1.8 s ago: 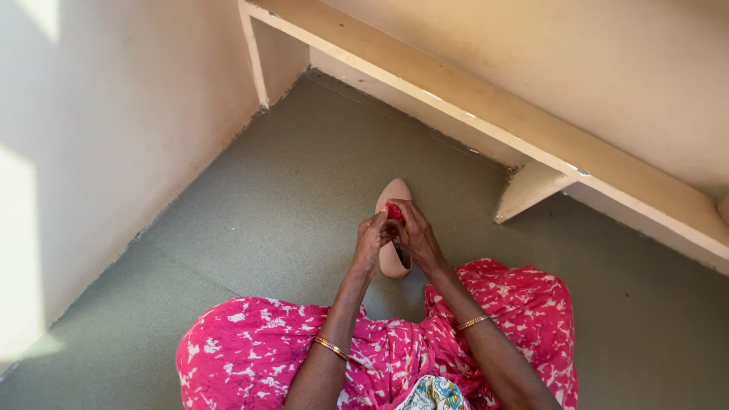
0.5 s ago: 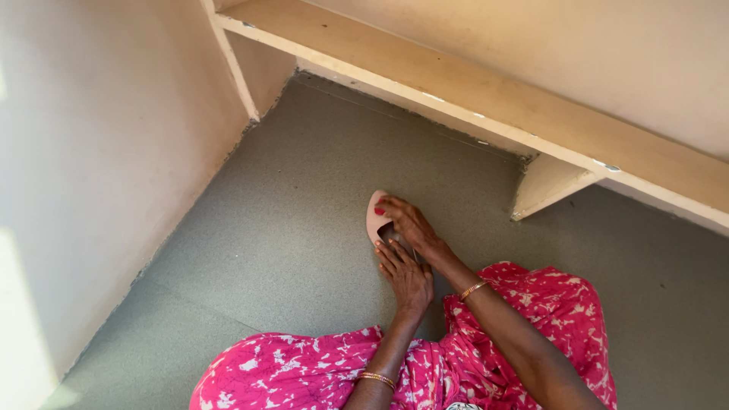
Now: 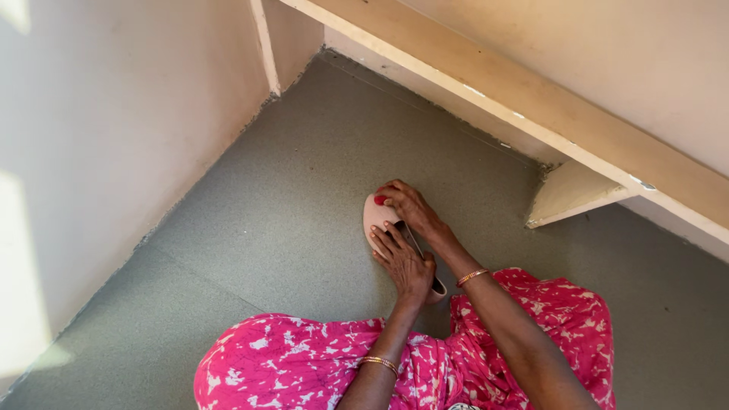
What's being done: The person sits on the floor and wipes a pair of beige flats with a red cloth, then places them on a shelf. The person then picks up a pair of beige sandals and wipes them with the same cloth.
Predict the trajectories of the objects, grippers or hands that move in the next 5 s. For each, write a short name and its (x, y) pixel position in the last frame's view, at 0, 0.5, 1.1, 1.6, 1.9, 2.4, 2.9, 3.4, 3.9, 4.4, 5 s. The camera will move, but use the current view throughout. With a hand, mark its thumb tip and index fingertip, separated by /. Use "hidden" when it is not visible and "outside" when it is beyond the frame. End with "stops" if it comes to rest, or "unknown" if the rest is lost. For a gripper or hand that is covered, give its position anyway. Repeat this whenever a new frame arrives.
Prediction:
beige flat shoe: (401, 243) (395, 239) (401, 240) (400, 234) (399, 233) (399, 230) (399, 223) (405, 227) (415, 236) (415, 226) (408, 228)
red cloth: (380, 199) (376, 206) (414, 211) (416, 225) (414, 226) (413, 234) (417, 247) (424, 267) (433, 258) (408, 250) (385, 243)
left hand: (426, 256)/(383, 224) (422, 250)/(392, 226) (412, 244)/(388, 220) (405, 240)/(388, 213) (405, 239)/(387, 213) (423, 282)/(389, 251) (413, 275)/(383, 243) (408, 283)/(388, 243) (455, 312)/(445, 278) (452, 315)/(451, 286) (434, 280)/(424, 252)
right hand: (386, 206)/(375, 199) (387, 211)/(372, 207) (411, 211)/(407, 203) (413, 224)/(411, 216) (412, 232)/(412, 223) (412, 236)/(410, 228) (417, 247)/(414, 239) (426, 267)/(423, 260) (440, 265)/(431, 258) (408, 267)/(403, 267) (388, 243)/(378, 243)

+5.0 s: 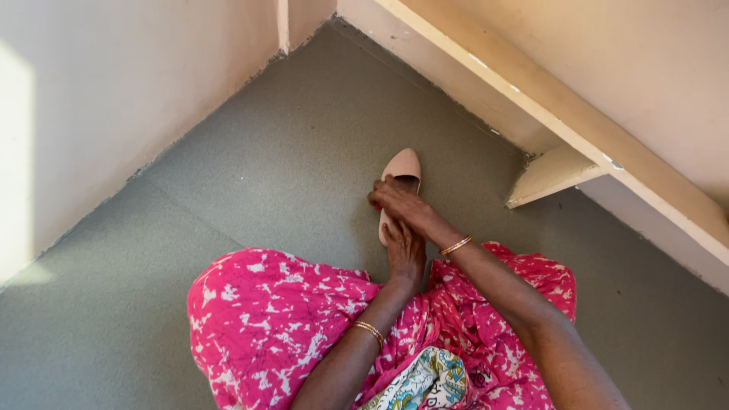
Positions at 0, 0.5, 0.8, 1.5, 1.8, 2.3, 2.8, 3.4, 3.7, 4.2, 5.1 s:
red cloth: (376, 203) (394, 123) (424, 85) (389, 168) (383, 176) (405, 152) (403, 167) (408, 166) (405, 161) (392, 157) (410, 211)
left hand: (418, 243)/(412, 216) (442, 209)/(462, 213) (489, 229)/(488, 234) (430, 248)/(398, 212) (403, 238)/(391, 208) (402, 237)/(390, 208) (402, 240)/(389, 209) (410, 244)/(389, 209) (412, 249)/(390, 210) (412, 248)/(390, 210) (413, 238)/(388, 212)
right hand: (378, 203)/(370, 202) (399, 122)/(398, 111) (419, 93)/(420, 81) (390, 177)/(386, 166) (392, 180)/(381, 175) (402, 160)/(399, 153) (411, 168)/(407, 158) (407, 174)/(408, 164) (408, 163)/(407, 153) (392, 163)/(388, 159) (411, 214)/(408, 206)

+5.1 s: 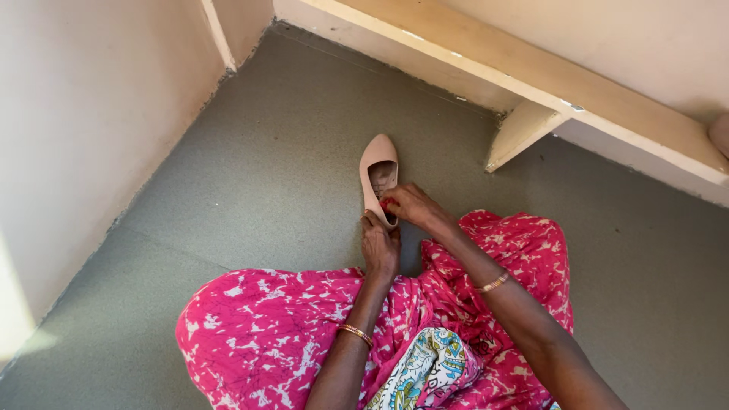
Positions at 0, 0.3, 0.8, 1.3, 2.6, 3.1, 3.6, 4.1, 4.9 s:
beige flat shoe: (379, 181) (378, 181) (380, 184) (386, 187) (382, 188) (380, 191) (383, 206) (382, 203) (380, 196)
red cloth: (387, 204) (391, 198) (392, 209) (395, 193) (365, 214) (360, 218) (365, 194) (363, 189) (367, 164)
left hand: (395, 230)/(366, 210) (389, 229)/(364, 212) (384, 228)/(367, 218) (383, 234)/(366, 217) (400, 239)/(388, 222) (396, 242)/(389, 225) (398, 246)/(394, 237) (399, 244)/(385, 213) (408, 230)/(379, 214)
right hand: (389, 207)/(384, 200) (394, 200)/(390, 191) (393, 210)/(398, 195) (394, 201)/(395, 198) (366, 218)/(357, 211) (366, 215)/(358, 210) (369, 197)/(362, 197) (369, 188)/(361, 185) (370, 170)/(368, 165)

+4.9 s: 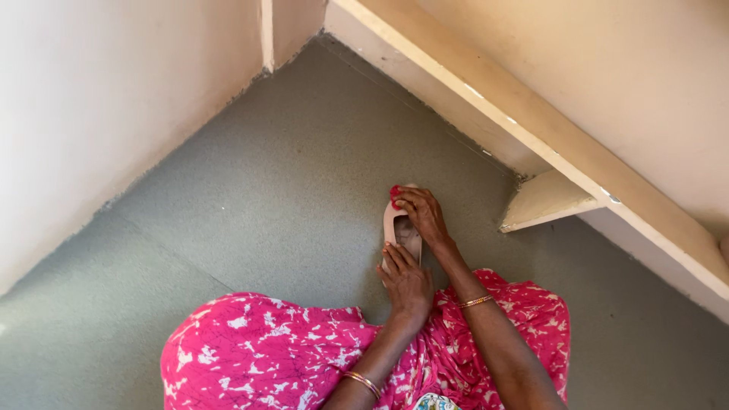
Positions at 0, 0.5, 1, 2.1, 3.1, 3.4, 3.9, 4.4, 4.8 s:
beige flat shoe: (402, 231) (412, 251) (412, 247) (407, 248) (411, 207) (404, 217) (401, 219) (403, 224) (401, 225)
red cloth: (396, 196) (411, 209) (418, 201) (423, 236) (421, 228) (413, 241) (401, 235) (418, 222) (417, 221)
left hand: (425, 271)/(397, 248) (402, 232)/(400, 224) (396, 231)/(391, 227) (396, 216)/(415, 200) (401, 258)/(389, 221) (397, 266)/(380, 231) (389, 264)/(382, 223) (396, 272)/(382, 228) (395, 273)/(383, 229)
right hand: (399, 203)/(397, 197) (418, 211)/(415, 202) (412, 203)/(413, 196) (422, 242)/(421, 234) (424, 227)/(430, 220) (414, 235)/(416, 226) (408, 238)/(413, 227) (417, 227)/(419, 218) (421, 221)/(423, 212)

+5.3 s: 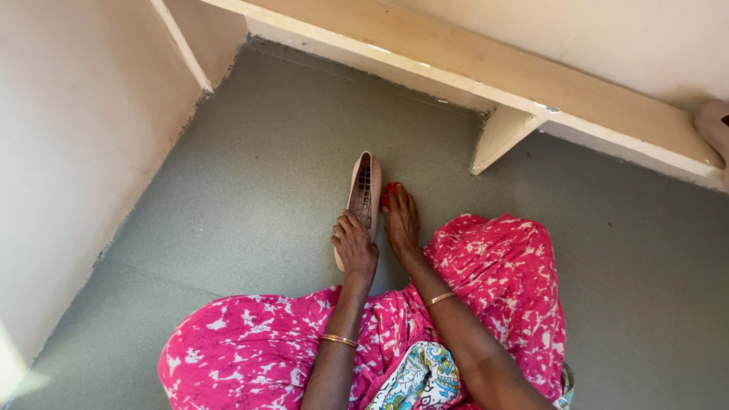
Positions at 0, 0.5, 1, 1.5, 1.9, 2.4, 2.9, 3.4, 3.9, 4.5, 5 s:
red cloth: (391, 194) (387, 183) (381, 189) (383, 185) (395, 173) (392, 162) (387, 165) (363, 195) (363, 184) (359, 202) (384, 154)
left hand: (366, 245)/(343, 210) (373, 245)/(347, 208) (373, 246)/(351, 209) (370, 243)/(351, 210) (363, 244)/(353, 213) (361, 246)/(357, 211) (364, 245)/(358, 209) (364, 241)/(357, 205) (371, 237)/(347, 228) (353, 233)/(352, 233) (344, 239)/(348, 235)
right hand: (392, 203)/(394, 190) (383, 192)/(383, 183) (382, 193)/(381, 184) (382, 186)/(383, 177) (390, 171)/(392, 164) (399, 157)/(387, 159) (383, 158)/(388, 166) (367, 187)/(363, 185) (366, 190)/(359, 186) (377, 196)/(360, 195) (388, 158)/(380, 159)

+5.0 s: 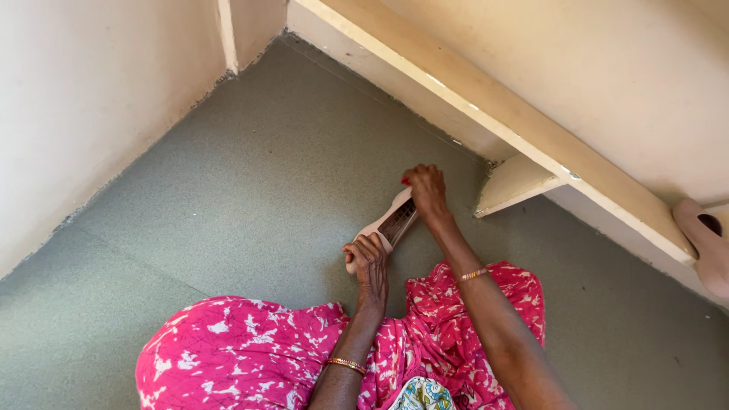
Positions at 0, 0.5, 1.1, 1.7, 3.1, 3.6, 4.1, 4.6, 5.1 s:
beige flat shoe: (390, 227) (387, 224) (391, 213) (391, 213) (398, 208) (398, 208) (393, 209) stops
red cloth: (407, 180) (368, 216) (369, 218) (368, 237) (375, 243) (387, 239) (371, 229) (359, 238) (375, 237)
left hand: (354, 253)/(358, 250) (358, 252)/(358, 249) (384, 259)/(358, 246) (359, 252)/(354, 245) (365, 221)/(367, 229) (376, 231)/(376, 232) (362, 253)/(357, 247) (357, 248)/(355, 244) (352, 247)/(350, 240)
right hand: (410, 185)/(401, 184) (379, 214)/(369, 210) (374, 218)/(368, 213) (380, 265)/(364, 242) (379, 249)/(377, 229) (394, 238)/(386, 224) (371, 239)/(363, 225) (372, 250)/(360, 238) (374, 250)/(365, 235)

